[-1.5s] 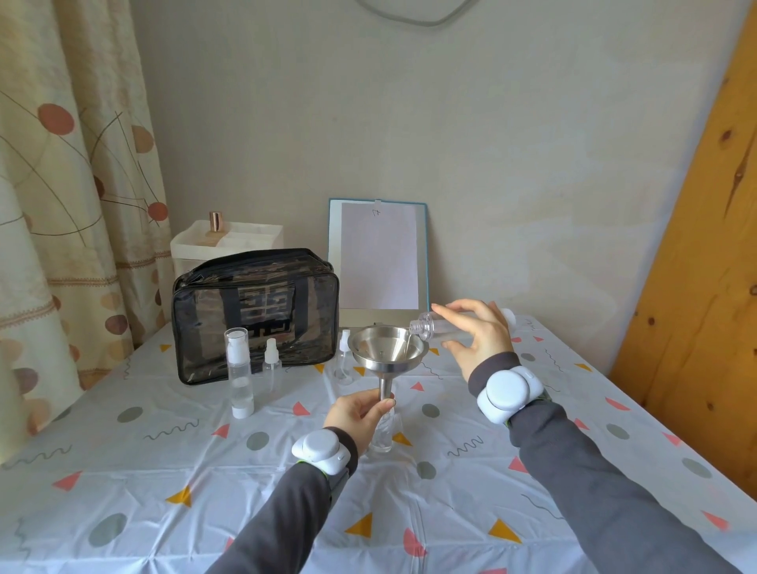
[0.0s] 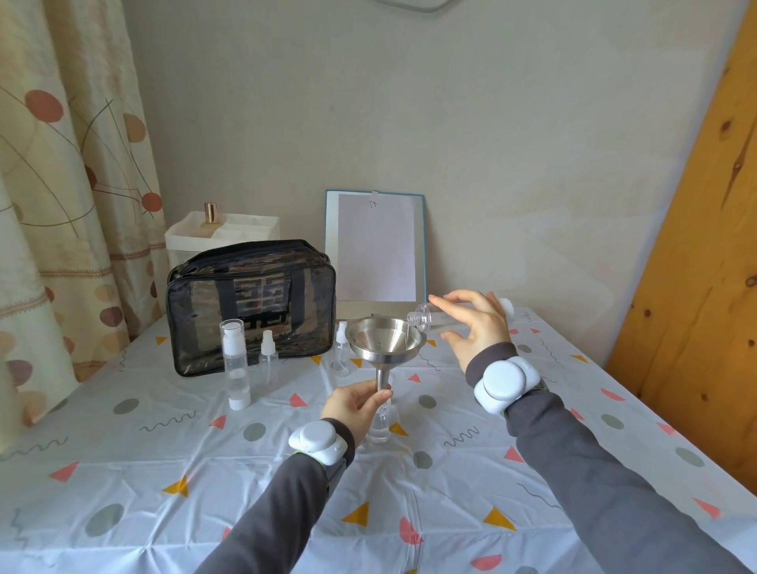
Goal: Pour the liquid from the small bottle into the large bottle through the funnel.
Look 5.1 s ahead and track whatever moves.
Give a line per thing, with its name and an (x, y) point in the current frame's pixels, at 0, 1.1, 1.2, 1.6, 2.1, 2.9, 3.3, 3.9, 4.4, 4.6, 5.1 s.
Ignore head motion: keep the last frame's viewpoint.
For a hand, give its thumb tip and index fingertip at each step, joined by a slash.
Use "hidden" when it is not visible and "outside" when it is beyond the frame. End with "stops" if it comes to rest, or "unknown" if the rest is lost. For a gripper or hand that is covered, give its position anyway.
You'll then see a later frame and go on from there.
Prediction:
tall clear open bottle with white base: (459, 314) (459, 317) (459, 316) (459, 315) (457, 314) (452, 351) (436, 363) (432, 363) (431, 352) stops
right hand: (446, 334)/(431, 299) (445, 335)/(433, 300) (446, 335)/(432, 299) (447, 335)/(432, 300) (448, 333)/(431, 298) (437, 343)/(453, 323) (427, 360)/(439, 341) (426, 366)/(440, 345) (410, 385)/(407, 367) (376, 383)/(383, 370) (375, 375)/(377, 375)

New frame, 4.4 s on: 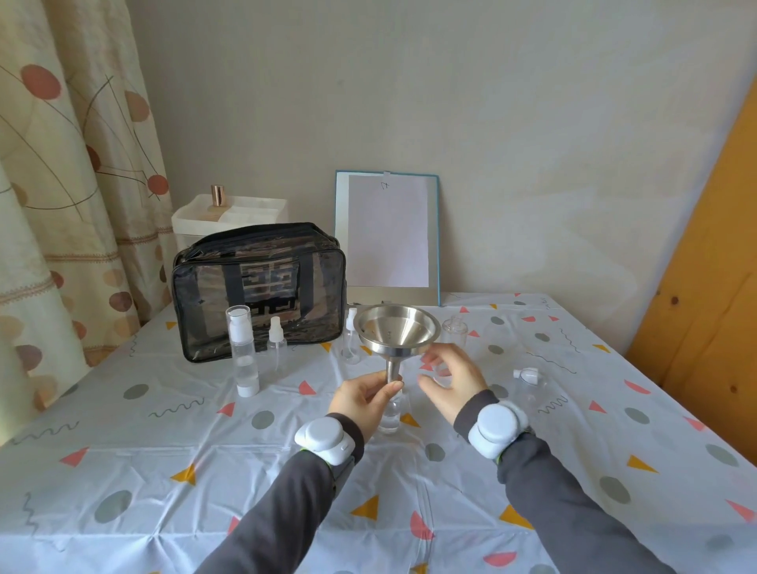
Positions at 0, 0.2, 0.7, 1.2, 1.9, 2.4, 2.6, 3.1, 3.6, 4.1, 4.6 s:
steel funnel: (396, 334) (398, 334) (397, 334) (396, 333) (397, 332) (405, 320) (402, 329) (402, 325) (424, 309) (530, 310) (489, 339)
left hand: (397, 382)/(404, 378) (395, 381)/(405, 378) (401, 383)/(401, 373) (409, 409)/(391, 397) (408, 410)/(397, 397) (408, 411)/(392, 393) (408, 410)/(390, 392) (408, 410)/(390, 390) (407, 411)/(393, 394) stops
right hand: (423, 375)/(420, 356) (388, 374)/(395, 360) (386, 365)/(389, 365) (386, 367)/(388, 370) (387, 367)/(387, 365) (392, 356)/(394, 359) (390, 364)/(391, 366) (389, 363)/(387, 360) (407, 345)/(406, 345) (508, 334)/(499, 343) (480, 365)/(476, 371)

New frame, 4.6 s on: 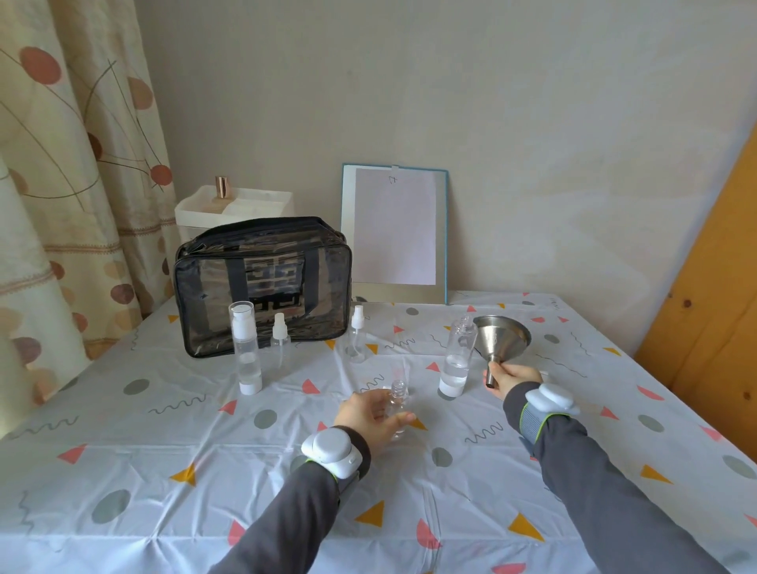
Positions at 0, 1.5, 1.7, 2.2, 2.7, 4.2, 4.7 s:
steel funnel: (499, 341) (490, 355) stops
white spray cap with tube: hidden hidden hidden (396, 388) (411, 365) (430, 352) (401, 377)
right hand: (489, 367)/(485, 373) (490, 374)/(495, 373) (439, 398)/(442, 395) (407, 397)/(392, 371) (413, 372)/(407, 360) (438, 347)/(425, 338) (403, 370)/(385, 355)

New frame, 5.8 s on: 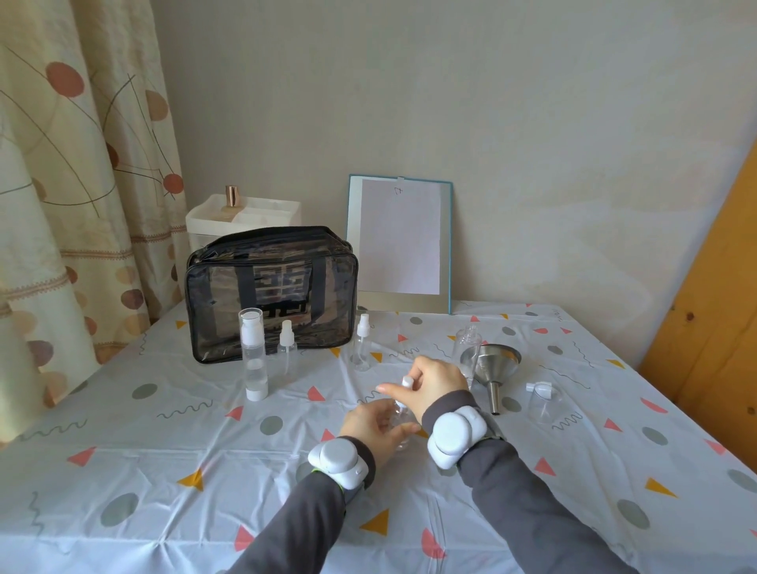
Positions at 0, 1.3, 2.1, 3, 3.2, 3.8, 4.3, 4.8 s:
small clear spray bottle: (400, 424) (398, 422) (399, 424) (359, 415) (316, 411) (225, 397) (230, 407) (230, 407)
white spray cap with tube: (406, 386) (404, 387) (403, 387) (366, 385) (323, 378) (224, 369) stops
left hand: (415, 419)/(398, 415) (415, 419)/(403, 406) (417, 423)/(407, 410) (375, 413)/(367, 397) (336, 407)/(327, 397) (242, 395)/(230, 391) (249, 388)/(196, 352) (310, 352)/(289, 329)
right hand: (375, 384)/(411, 388) (382, 395)/(395, 380) (394, 401)/(391, 374) (401, 437)/(409, 414) (399, 439)/(405, 416) (399, 442)/(405, 415) (398, 442)/(404, 419) (395, 443)/(401, 421)

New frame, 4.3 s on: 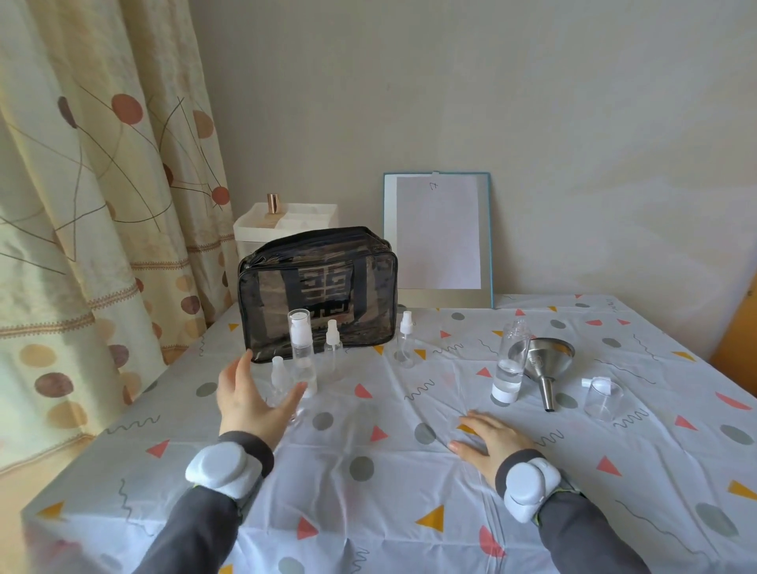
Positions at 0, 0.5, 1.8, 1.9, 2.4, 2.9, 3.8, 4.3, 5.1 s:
small clear spray bottle: (335, 360) hidden (366, 345) (386, 362) (419, 408) (417, 413) (420, 416) stops
white spray cap with tube: (332, 333) (332, 333) (365, 327) (384, 340) (420, 382) (422, 386) stops
left hand: (301, 385)/(251, 352) (356, 349)/(335, 328) (370, 329)/(359, 328) (391, 341)/(385, 344) (429, 390)/(423, 374) (426, 405)/(425, 398) (427, 409)/(426, 401) (422, 414)/(425, 400) (420, 413)/(424, 400)
right hand: (448, 438)/(453, 416) (445, 439)/(450, 418) (446, 439)/(451, 416) (446, 439)/(452, 416) (448, 435)/(457, 422) (409, 396)/(426, 387) (400, 397)/(419, 361) (404, 404)/(420, 362) (400, 402)/(406, 373)

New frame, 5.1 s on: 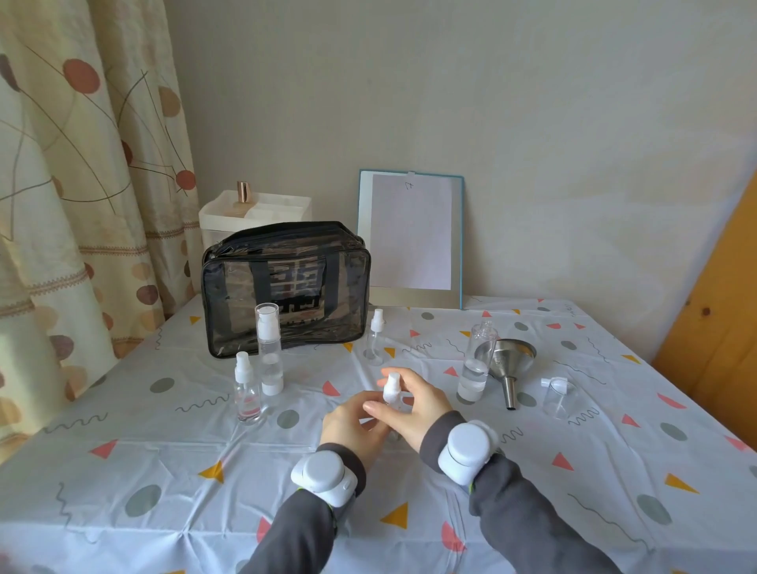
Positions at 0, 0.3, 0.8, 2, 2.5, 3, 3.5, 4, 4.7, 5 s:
steel funnel: (510, 361) (510, 361) (510, 361) (510, 361) (510, 361) (510, 361) (510, 361) (515, 359) (535, 304) (511, 277)
small clear spray bottle: (389, 418) (391, 417) (391, 414) (391, 415) (401, 413) (433, 418) stops
white spray cap with tube: (393, 387) (391, 383) (457, 309) (428, 399) stops
left hand: (388, 412)/(392, 399) (400, 413)/(390, 397) (401, 412)/(383, 391) (398, 414)/(382, 393) (416, 418)/(401, 404) (445, 416)/(427, 399) (451, 422)/(434, 405) (454, 423)/(434, 409) stops
right hand: (369, 401)/(375, 372) (385, 396)/(393, 359) (444, 316)/(457, 302) (427, 402)/(428, 385) (468, 407)/(464, 403) (431, 432)/(427, 399) (507, 405)/(507, 399) (502, 390)/(503, 402) (518, 334)/(515, 339) (493, 311)/(491, 307)

